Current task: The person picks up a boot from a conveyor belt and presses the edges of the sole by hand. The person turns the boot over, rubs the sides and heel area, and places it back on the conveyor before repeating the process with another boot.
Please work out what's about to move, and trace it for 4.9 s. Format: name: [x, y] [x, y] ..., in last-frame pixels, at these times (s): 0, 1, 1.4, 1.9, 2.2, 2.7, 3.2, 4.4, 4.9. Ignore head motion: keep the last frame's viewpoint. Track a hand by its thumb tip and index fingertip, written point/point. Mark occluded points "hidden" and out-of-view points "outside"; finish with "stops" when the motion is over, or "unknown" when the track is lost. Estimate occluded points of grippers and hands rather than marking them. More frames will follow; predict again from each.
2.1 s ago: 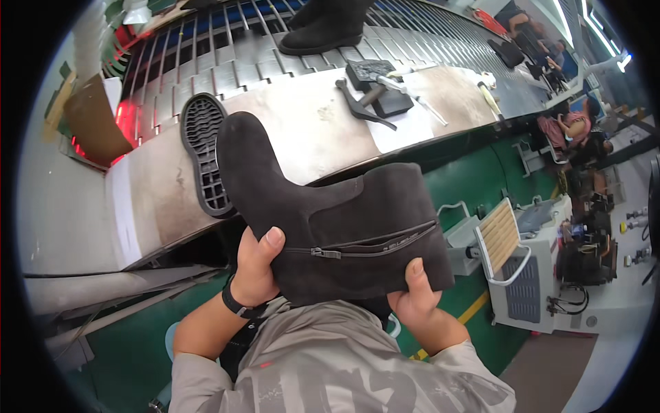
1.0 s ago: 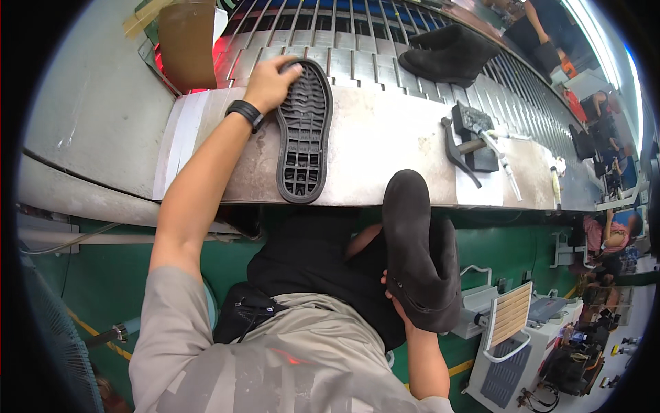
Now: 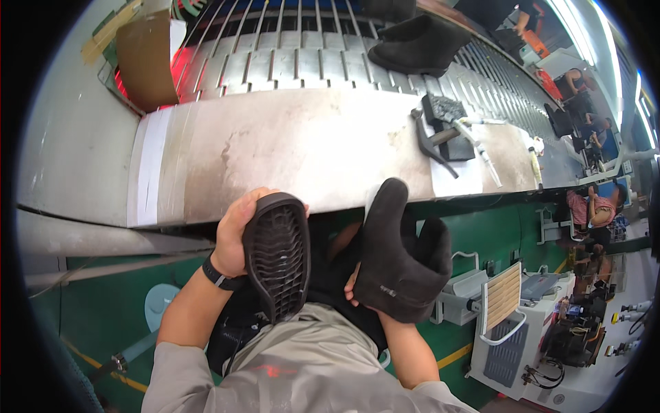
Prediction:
black suede zip boot: [394, 260] [379, 265] [364, 298] [337, 310] [339, 306] [338, 304] [336, 303] [359, 283] [358, 282]
black rubber sole: [278, 256] [283, 272] [271, 251] [281, 247] [287, 241] [289, 241] [275, 237] [297, 226] [305, 223]
left hand: [242, 190]/[290, 203] [236, 239]/[281, 180] [247, 305]/[321, 161] [301, 345]/[347, 191] [310, 335]/[347, 188] [313, 328]/[347, 188] [328, 293]/[345, 181] [337, 240]/[349, 174] [336, 229]/[347, 185]
right hand: [387, 255]/[354, 262] [369, 261]/[344, 261] [314, 303]/[314, 287] [317, 293]/[318, 261] [318, 287]/[320, 249] [317, 276]/[323, 229] [316, 275]/[312, 237] [339, 273]/[313, 285] [351, 267]/[319, 300]

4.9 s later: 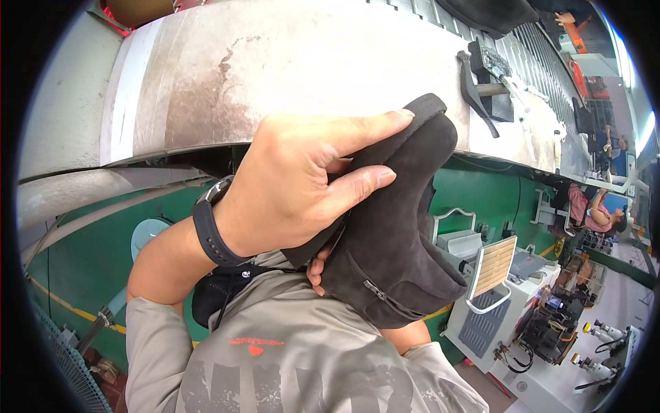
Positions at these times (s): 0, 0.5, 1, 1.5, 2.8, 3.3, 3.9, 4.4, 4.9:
black suede zip boot: [387, 237] [387, 239] [407, 240] [406, 239] [391, 53] [409, 58] [393, 50] [370, 42] [355, 43]
black rubber sole: [366, 160] [391, 140] [386, 177] [394, 167] [475, 44] [505, 20] [489, 17] [471, 2] [443, 9]
left hand: [376, 170]/[402, 114] [377, 163]/[407, 112] [369, 201]/[391, 144] [365, 190]/[397, 148] [414, 82]/outside [421, 62]/outside [433, 54]/outside [427, 34]/outside [411, 26]/outside
right hand: [372, 215]/[330, 251] [358, 221]/[327, 227] [381, 223]/[343, 250] [379, 224]/[338, 239] [361, 110]/[378, 98] outside outside outside [430, 9]/outside

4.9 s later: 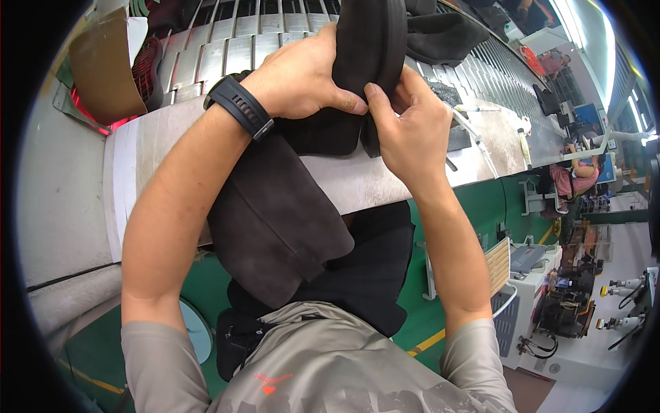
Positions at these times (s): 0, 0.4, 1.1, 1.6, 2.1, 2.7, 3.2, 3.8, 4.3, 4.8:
black suede zip boot: [315, 132] [311, 133] [323, 140] [328, 139] [336, 140] [345, 131] [359, 118] [367, 132] [310, 246] [250, 224]
black rubber sole: [384, 77] [384, 76] [401, 78] [403, 73] [414, 75] [426, 84] [439, 92] [468, 115] [399, 119] [336, 157]
left hand: [359, 102]/[352, 28] [364, 100]/[357, 29] [365, 107]/[338, 32] [367, 110]/[338, 31] [368, 116]/[345, 32] [358, 133]/[346, 32] [356, 151]/[348, 46] [354, 182]/[360, 68] [269, 159]/[290, 121] [168, 137]/[193, 60]
right hand: [371, 85]/[386, 64] [374, 79]/[381, 68] [408, 44]/[422, 63] [402, 23]/[429, 61] [422, 7]/[424, 43] outside/[420, 60] [470, 7]/[410, 46] outside/[381, 16] [359, 249]/[415, 73] [389, 270]/[453, 180]

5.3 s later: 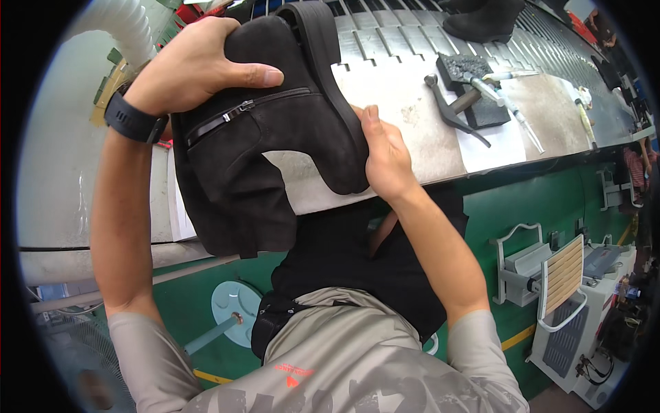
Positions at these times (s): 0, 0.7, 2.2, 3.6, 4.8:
black suede zip boot: [263, 124] [273, 126] [277, 127] [327, 109] [301, 213]
black rubber sole: [338, 98] [354, 107] [356, 87] [394, 97] [378, 182]
left hand: [271, 75]/[241, 49] [308, 97]/[264, 37] [290, 91]/[263, 29] [320, 155]/[299, 42] [327, 265]/[331, 242]
right hand: [372, 101]/[330, 101] outside [403, 7]/outside [398, 25]/[368, 12] [434, 267]/[446, 241]

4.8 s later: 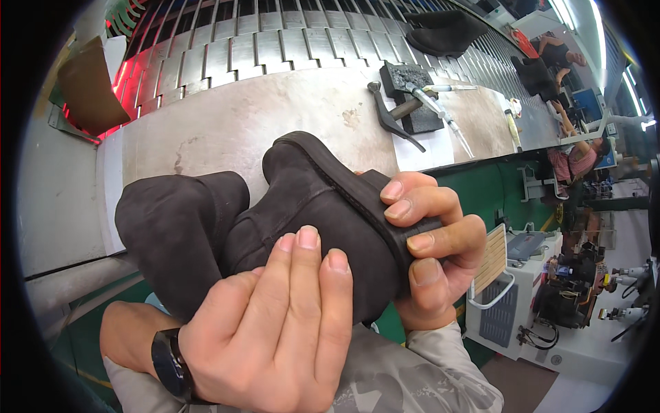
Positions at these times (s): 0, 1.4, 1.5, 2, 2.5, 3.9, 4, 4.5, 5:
black suede zip boot: [278, 222] [221, 159] [223, 159] [231, 162] [234, 165] [233, 149] [229, 148] [229, 148] [235, 155]
black rubber sole: [356, 191] [278, 195] [278, 192] [286, 177] [290, 177] [308, 141] [307, 143] [305, 154] [307, 155]
left hand: [309, 272]/[317, 250] [274, 233]/[235, 181] [272, 232]/[236, 182] [271, 234]/[254, 192] [270, 239]/[269, 204] [307, 197]/[280, 97] [308, 198]/[282, 98] [309, 183]/[275, 97] [269, 228]/[261, 150]
right hand: [409, 262]/[417, 240] [296, 204]/[266, 187] [297, 205]/[265, 185] [304, 182]/[283, 146] [294, 193]/[289, 156] [316, 115]/[316, 145] [309, 116]/[311, 139] [290, 134]/[305, 134] [289, 181]/[309, 164]

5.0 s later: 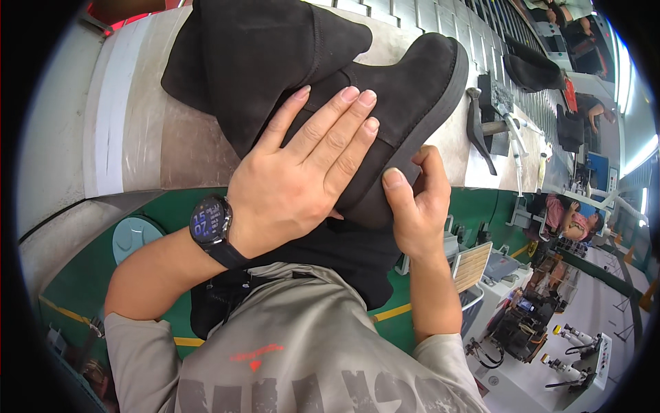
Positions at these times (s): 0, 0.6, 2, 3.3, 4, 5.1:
black suede zip boot: [315, 103] [322, 85] [336, 111] [349, 107] [330, 115] outside
black rubber sole: [415, 145] [424, 122] [409, 154] [423, 159] [377, 166] [388, 15]
left hand: [323, 205]/[371, 118] [410, 229]/[394, 100] [416, 43]/[369, 47] [414, 35]/[385, 41] [367, 52]/[371, 41] unknown
right hand: [387, 169]/[399, 149] [453, 11]/[418, 33] [459, 27]/[408, 33] [419, 197]/[421, 149] [399, 65]/[419, 51] [434, 83]/[410, 57]

